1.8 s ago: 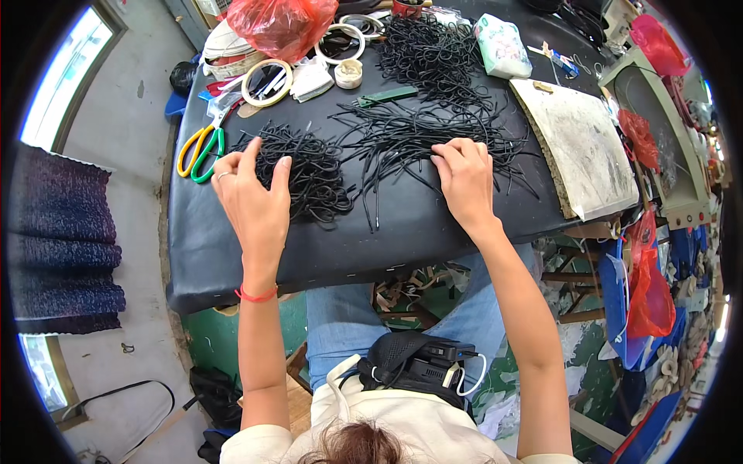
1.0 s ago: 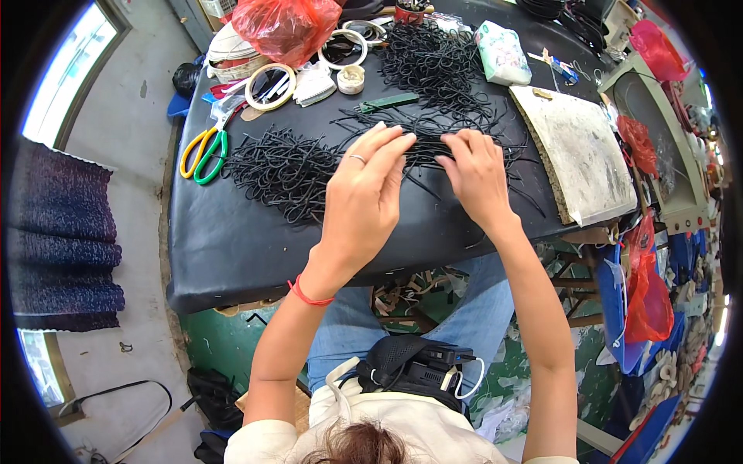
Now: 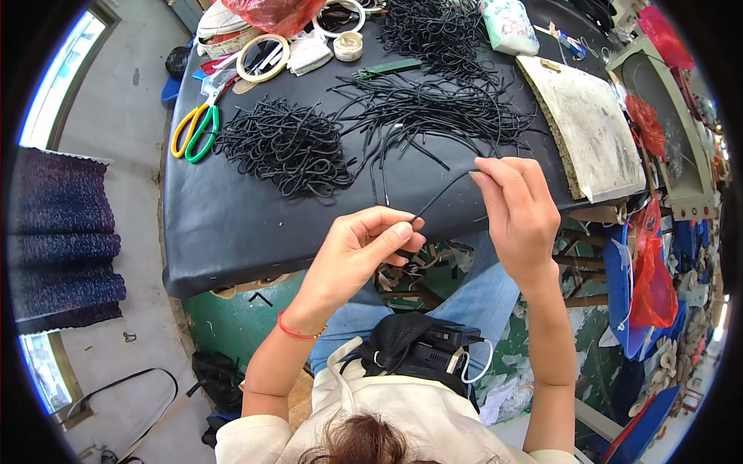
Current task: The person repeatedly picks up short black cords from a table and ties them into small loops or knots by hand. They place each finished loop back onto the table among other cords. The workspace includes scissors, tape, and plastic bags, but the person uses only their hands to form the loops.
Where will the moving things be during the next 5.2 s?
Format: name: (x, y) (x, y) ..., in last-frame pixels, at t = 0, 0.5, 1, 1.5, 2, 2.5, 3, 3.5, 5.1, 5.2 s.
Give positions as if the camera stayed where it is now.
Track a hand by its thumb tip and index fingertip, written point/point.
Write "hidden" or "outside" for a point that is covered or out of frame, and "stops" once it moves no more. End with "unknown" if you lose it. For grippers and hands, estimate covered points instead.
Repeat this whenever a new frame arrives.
short black cord: (455, 179) (402, 199) (415, 211) (425, 238) (415, 226) (422, 242) (430, 251) (416, 249) (440, 219) (441, 218)
left hand: (409, 226)/(418, 222) (401, 206)/(414, 206) (408, 222)/(416, 221) (413, 255)/(419, 254) (405, 232)/(410, 220) (415, 250)/(416, 236) (428, 264)/(427, 256) (419, 258)/(417, 264) (434, 241)/(435, 220) (437, 236)/(437, 213)
right hand: (480, 174)/(484, 162) (424, 213)/(419, 198) (432, 221)/(433, 207) (443, 223)/(444, 212) (423, 252)/(414, 243) (419, 231)/(430, 223) (426, 211)/(433, 229) (430, 232)/(431, 250) (463, 192)/(456, 219) (462, 193)/(453, 219)

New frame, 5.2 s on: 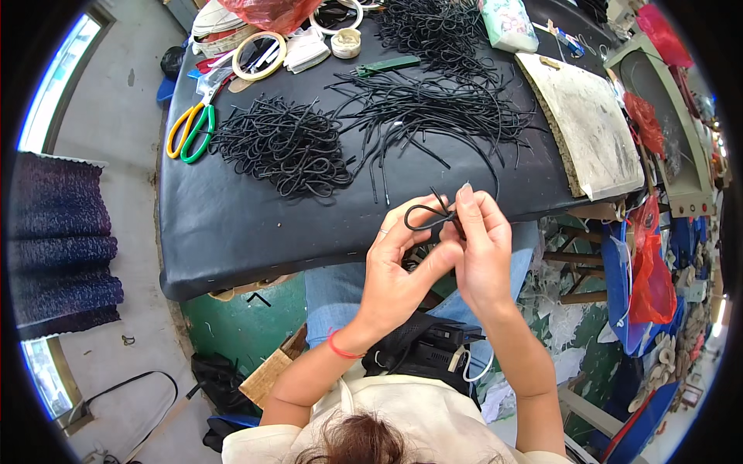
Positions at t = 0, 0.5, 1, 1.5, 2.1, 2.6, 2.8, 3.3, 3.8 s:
short black cord: (446, 217) (444, 234) (433, 219) (434, 230) (431, 235) (423, 227) (426, 233) (426, 236) (422, 227)
left hand: (442, 236)/(441, 212) (443, 235)/(449, 238) (424, 223)/(428, 218) (430, 236)/(429, 236) (420, 231)/(423, 236) (412, 229)/(423, 225) (415, 233)/(421, 231) (401, 226)/(415, 230) (381, 217)/(401, 218)
right hand: (467, 192)/(457, 218) (457, 209)/(446, 225) (456, 218)/(449, 205) (445, 238)/(438, 232) (440, 225)/(435, 234) (454, 221)/(442, 224) (444, 230)/(436, 228) (449, 222)/(433, 228) (468, 204)/(431, 220)

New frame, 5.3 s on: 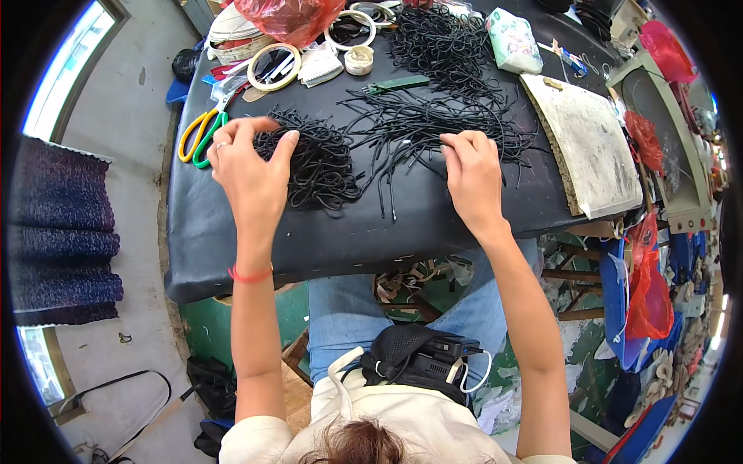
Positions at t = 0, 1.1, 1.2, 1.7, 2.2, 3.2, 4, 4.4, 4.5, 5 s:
short black cord: (442, 142) (407, 180) (404, 184) (415, 196) (398, 228) (420, 234) (421, 231) (427, 257) (430, 256) (437, 251)
left hand: (292, 136)/(275, 129) (406, 216)/(413, 215) (404, 218)/(408, 215) (408, 227)/(419, 222) (378, 206)/(391, 202) (410, 241)/(420, 224) (415, 242)/(408, 227) (425, 266)/(416, 235) (428, 262)/(423, 240) (433, 261)/(437, 259)
right hand: (444, 153)/(446, 147) (438, 214)/(437, 198) (436, 218)/(434, 201) (452, 206)/(455, 197) (433, 239)/(430, 224) (434, 251)/(431, 244) (422, 242)/(431, 242) (430, 238)/(432, 240) (435, 229)/(438, 236) (449, 211)/(448, 231)

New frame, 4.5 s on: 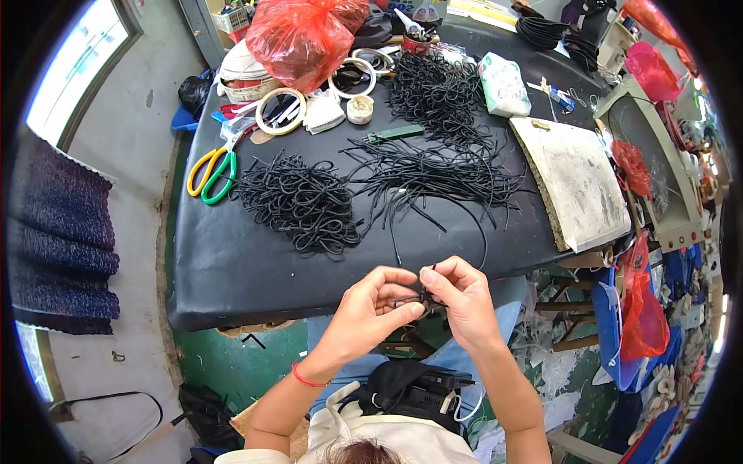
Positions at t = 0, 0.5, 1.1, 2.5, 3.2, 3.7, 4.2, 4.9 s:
short black cord: (423, 297) (428, 292) (436, 298) (427, 279) (431, 300) (430, 295) (417, 280) hidden
left hand: (421, 303)/(416, 282) (425, 302)/(428, 299) (429, 313)/(430, 313) (421, 283)/(425, 274) (427, 302)/(427, 305) (419, 301)/(419, 298) (380, 259)/(408, 274) (382, 218)/(379, 193)
right hand: (426, 273)/(429, 278) (440, 256)/(439, 273) (443, 259)/(448, 283) (448, 280)/(435, 279) (440, 286)/(440, 299) (436, 276)/(438, 295) (456, 263)/(423, 280) (464, 208)/(469, 202)

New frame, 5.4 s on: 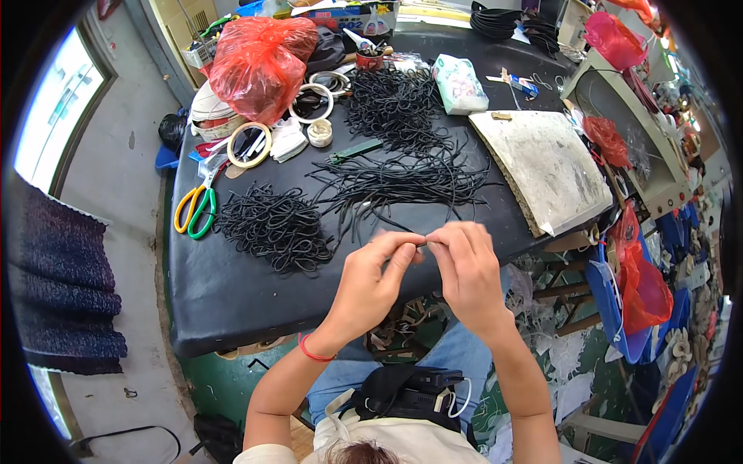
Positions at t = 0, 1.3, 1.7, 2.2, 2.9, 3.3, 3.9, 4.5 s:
short black cord: (426, 239) (385, 270) (381, 273) (400, 284) (403, 279) (407, 280) (394, 305) (398, 315)
left hand: (409, 251)/(413, 236) (381, 277)/(389, 278) (388, 283)/(391, 281) (398, 289)/(404, 276) (403, 290)/(406, 276) (404, 296)/(403, 280) (401, 310)/(400, 300) (404, 326)/(401, 323)
right hand: (436, 244)/(437, 234) (406, 282)/(406, 273) (429, 293)/(423, 281) (421, 297)/(415, 287) (412, 286)/(419, 288) (410, 285)/(422, 294) (399, 295)/(406, 294) (410, 301)/(413, 314)

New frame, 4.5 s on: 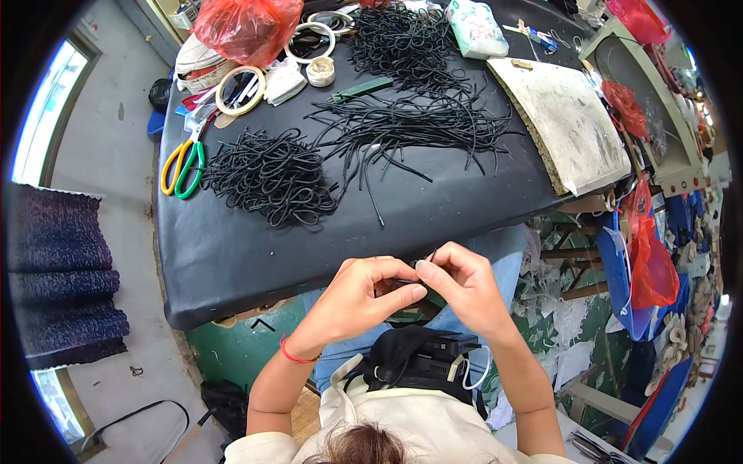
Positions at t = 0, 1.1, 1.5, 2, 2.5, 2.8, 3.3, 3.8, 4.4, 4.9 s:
short black cord: (416, 277) (425, 272) (425, 269) (413, 258) (413, 263) (411, 256) (413, 268) (402, 252) (415, 252) (410, 256)
left hand: (420, 288)/(416, 283) (421, 282)/(425, 278) (417, 282)/(422, 272) (402, 256)/(409, 267) (371, 247)/(404, 254) (403, 261)/(412, 249) (408, 270)/(422, 272) (399, 258)/(408, 245) (401, 259)/(401, 255) (384, 251)/(396, 245)
right hand: (427, 259)/(430, 274) (432, 253)/(442, 273) (440, 235)/(444, 257) (411, 255)/(425, 260) (446, 237)/(423, 254) (425, 259)/(425, 263) (425, 239)/(414, 254) (445, 227)/(427, 227) (411, 259)/(415, 251) (437, 236)/(415, 244)

